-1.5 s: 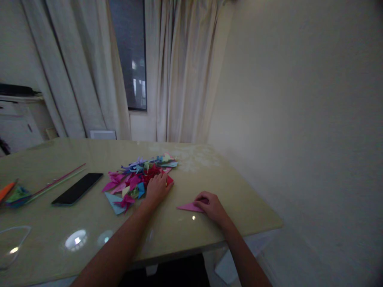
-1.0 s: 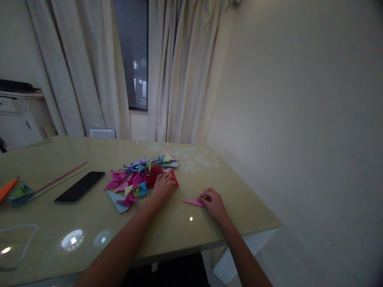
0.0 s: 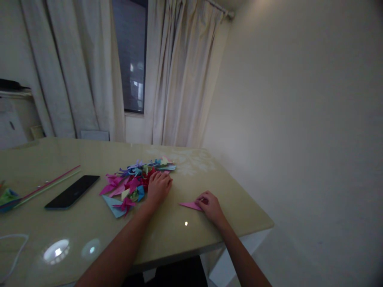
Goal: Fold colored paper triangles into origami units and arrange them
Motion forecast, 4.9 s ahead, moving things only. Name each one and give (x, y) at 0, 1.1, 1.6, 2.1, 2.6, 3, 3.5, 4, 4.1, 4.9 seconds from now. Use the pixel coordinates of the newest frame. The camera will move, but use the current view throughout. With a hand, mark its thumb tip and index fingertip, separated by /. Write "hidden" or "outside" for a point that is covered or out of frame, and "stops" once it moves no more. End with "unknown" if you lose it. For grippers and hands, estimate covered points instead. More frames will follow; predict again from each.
red folded paper triangle: (169, 182) (190, 176) (201, 193) (205, 189) (204, 201) (207, 193) (201, 201) (195, 203) (199, 203) (199, 203)
left hand: (171, 180)/(172, 181) (179, 180)/(179, 182) (191, 187)/(191, 193) (196, 199)/(193, 199) (188, 195)/(193, 194) (194, 200)/(192, 199) (192, 205)/(192, 203) (189, 197)/(190, 196) (176, 182)/(178, 181) (172, 165)/(168, 165)
right hand: (197, 201)/(197, 201) (202, 192)/(199, 188) (206, 189)/(207, 190) (201, 193)/(199, 192) (200, 194)/(194, 193) (201, 193)/(200, 196) (205, 199)/(206, 202) (198, 200)/(197, 200) stops

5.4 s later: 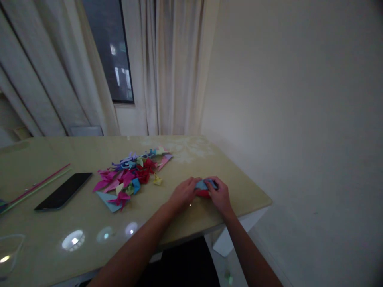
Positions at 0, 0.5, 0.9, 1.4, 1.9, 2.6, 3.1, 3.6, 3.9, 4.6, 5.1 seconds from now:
light blue folded paper triangle: (203, 185) (196, 189) (194, 190) (197, 188) (197, 188) (197, 188) (197, 188) hidden hidden hidden hidden
pink folded paper triangle: (164, 162) (164, 162) (164, 162) (172, 163) (172, 158) (200, 181) (203, 187) (201, 188) (201, 188) (197, 188) (197, 188)
left hand: (199, 186)/(202, 179) (192, 189)/(193, 186) (191, 184)/(191, 185) (164, 168)/(166, 168) (167, 162)/(168, 164) (189, 184)/(196, 179) (191, 188)/(194, 187) (192, 187)/(193, 186) (192, 188)/(192, 187) (166, 156)/(165, 156) (171, 161)/(173, 161)
right hand: (206, 178)/(205, 179) (202, 182)/(203, 181) (197, 186)/(197, 187) (197, 185)/(197, 187) (197, 185)/(197, 187) (206, 180)/(202, 180) (212, 183)/(205, 183) (209, 180)/(205, 183) (208, 180)/(205, 183) (206, 181)/(204, 184) (205, 181)/(203, 183)

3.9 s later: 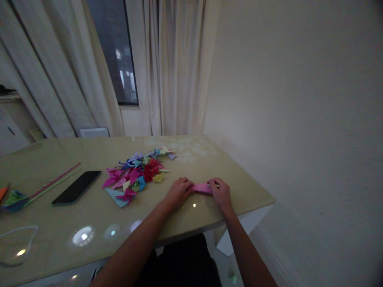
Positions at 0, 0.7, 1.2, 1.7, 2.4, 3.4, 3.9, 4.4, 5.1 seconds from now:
lavender folded paper triangle: (172, 156) (172, 156) (175, 156) (175, 164) (197, 181) (200, 181) (200, 186) (198, 186) (196, 189)
left hand: (194, 188)/(195, 188) (170, 157)/(169, 157) (174, 162)/(176, 162) (172, 167)/(175, 168) (190, 178)/(193, 172) (191, 182)/(194, 181) (193, 188)/(194, 187) (190, 189)/(193, 183) (167, 159)/(167, 159)
right hand: (210, 180)/(207, 183) (208, 181)/(206, 184) (207, 181)/(205, 183) (206, 181)/(205, 183) (203, 181)/(203, 180) (213, 182)/(207, 180) (209, 184)/(205, 182) (203, 186)/(202, 183) (202, 188)/(199, 187)

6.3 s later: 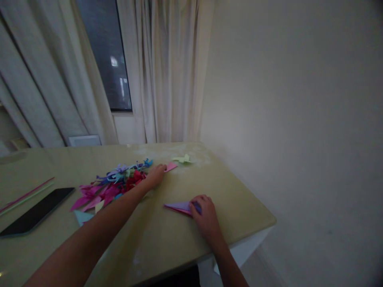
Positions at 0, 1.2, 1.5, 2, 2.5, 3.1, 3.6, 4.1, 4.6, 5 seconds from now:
pink folded paper triangle: (171, 167) (188, 204) (188, 203) (188, 203) (188, 203) (188, 203) hidden hidden hidden hidden
pale green folded paper triangle: (148, 186) (148, 186) (150, 186) (152, 186) (156, 185) (184, 201) (182, 210) (178, 212) stops
left hand: (163, 171)/(166, 171) (175, 192)/(176, 194) (149, 190)/(155, 189) (159, 189)/(164, 189) (150, 174)/(147, 168) (178, 199)/(179, 192) (177, 205)/(182, 206) (149, 183)/(152, 186) (152, 183)/(152, 188) (154, 185)/(152, 190)
right hand: (191, 204)/(189, 205) (197, 202)/(197, 196) (198, 202)/(197, 199) (194, 201)/(194, 200) (192, 199)/(194, 193) (197, 195)/(197, 197) (191, 203)/(191, 199) stops

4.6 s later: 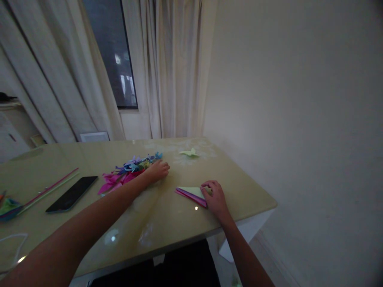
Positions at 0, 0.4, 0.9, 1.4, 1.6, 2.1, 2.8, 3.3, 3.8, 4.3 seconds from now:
pink folded paper triangle: hidden hidden hidden (163, 147) (181, 160) (202, 181) (198, 188) (194, 195) stops
left hand: (164, 173)/(165, 177) (166, 175)/(164, 179) (167, 172)/(167, 175) (151, 136)/(151, 137) (162, 150)/(164, 153) (189, 173)/(188, 171) (183, 185)/(184, 184) (186, 191)/(189, 191) (188, 195)/(191, 193) (188, 196)/(190, 188)
right hand: (203, 187)/(201, 187) (203, 187)/(202, 187) (204, 187)/(202, 188) (204, 185)/(204, 186) (199, 186)/(206, 172) (206, 180)/(204, 181) (211, 188)/(204, 187) (198, 195)/(199, 194) (194, 198)/(195, 197) (194, 197)/(195, 187)

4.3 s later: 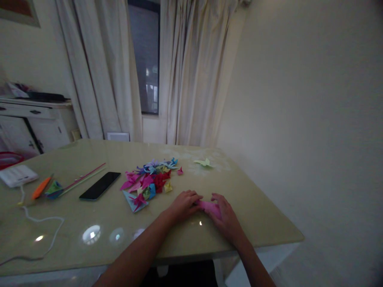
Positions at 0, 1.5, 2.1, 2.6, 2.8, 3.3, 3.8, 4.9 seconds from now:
light blue folded paper triangle: hidden hidden hidden (164, 163) (164, 164) (165, 151) (207, 164) (214, 200)
left hand: (201, 207)/(203, 199) (165, 170)/(169, 165) (155, 172)/(158, 170) (163, 165)/(161, 160) (164, 166)/(163, 162) (164, 154)/(162, 153) (207, 169)/(206, 166) (205, 196)/(207, 196)
right hand: (207, 208)/(209, 199) (216, 204)/(217, 200) (214, 204)/(214, 201) (213, 206)/(213, 202) (214, 206)/(213, 200) (214, 205)/(214, 199) (209, 174)/(212, 165) (220, 200)/(220, 206)

